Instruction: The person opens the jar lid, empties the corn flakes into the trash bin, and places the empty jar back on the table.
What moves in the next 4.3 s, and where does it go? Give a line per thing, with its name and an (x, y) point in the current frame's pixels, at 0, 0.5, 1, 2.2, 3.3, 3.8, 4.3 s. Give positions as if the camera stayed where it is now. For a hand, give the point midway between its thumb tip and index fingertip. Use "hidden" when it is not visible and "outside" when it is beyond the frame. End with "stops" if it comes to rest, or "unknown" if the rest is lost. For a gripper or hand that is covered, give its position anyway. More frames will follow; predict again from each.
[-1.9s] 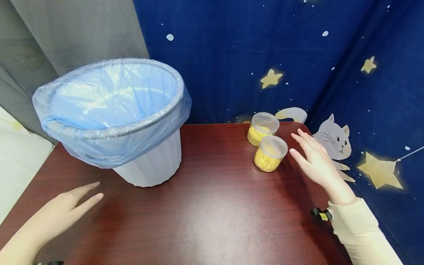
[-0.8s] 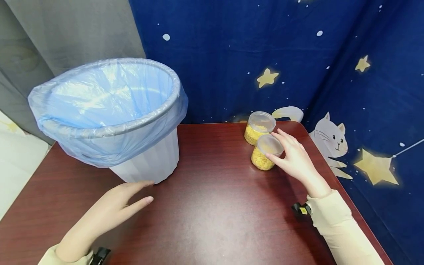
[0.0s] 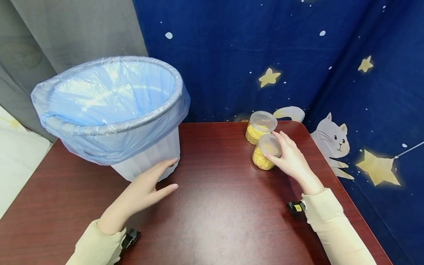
clear plastic jar of corn flakes: (266, 153) (265, 152) (262, 153) (250, 161) (237, 176) (229, 188) (224, 193)
round translucent jar lid: (270, 145) (269, 144) (266, 145) (252, 153) (240, 170) (230, 182) (225, 188)
left hand: (173, 174) (186, 171) (193, 164) (197, 163) (214, 181) (217, 187) (219, 192)
right hand: (265, 144) (263, 142) (261, 142) (247, 152) (233, 172) (224, 185) (218, 192)

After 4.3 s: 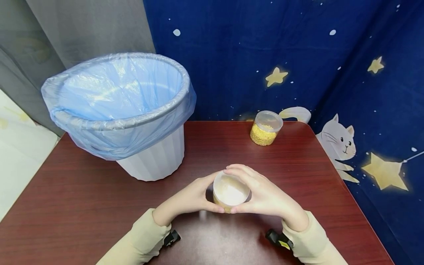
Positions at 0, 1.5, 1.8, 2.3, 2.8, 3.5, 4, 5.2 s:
clear plastic jar of corn flakes: (231, 194) (226, 198) (226, 199) (226, 200) (226, 201) (226, 202) (227, 201) (228, 206)
round translucent jar lid: (231, 188) (226, 193) (226, 194) (227, 195) (228, 196) (228, 197) (228, 196) (229, 201)
left hand: (224, 192) (220, 201) (221, 200) (222, 202) (223, 203) (223, 203) (223, 205) (222, 207)
right hand: (223, 193) (219, 194) (218, 196) (219, 197) (221, 201) (223, 202) stops

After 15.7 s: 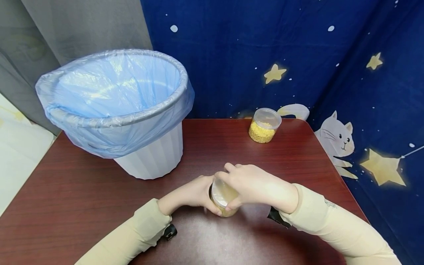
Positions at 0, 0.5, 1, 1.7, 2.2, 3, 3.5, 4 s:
round translucent jar lid: (227, 191) (227, 192) (227, 192) (228, 193) (231, 190) (248, 177) (255, 175) (259, 178)
right hand: (218, 195) (219, 196) (221, 197) (222, 198) (225, 193) (243, 178) (249, 176) (253, 179)

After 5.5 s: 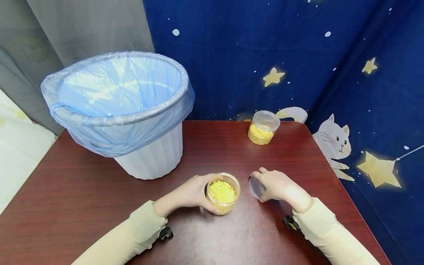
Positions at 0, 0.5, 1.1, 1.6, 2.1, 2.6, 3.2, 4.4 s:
clear plastic jar of corn flakes: (223, 194) (207, 188) (192, 183) (184, 181) (176, 179) (165, 174) (151, 170) (112, 162)
left hand: (218, 196) (203, 190) (188, 183) (181, 182) (174, 180) (161, 175) (149, 171) (110, 166)
right hand: (253, 189) (252, 189) (252, 189) (251, 187) (237, 154) (228, 122) (212, 90) (178, 85)

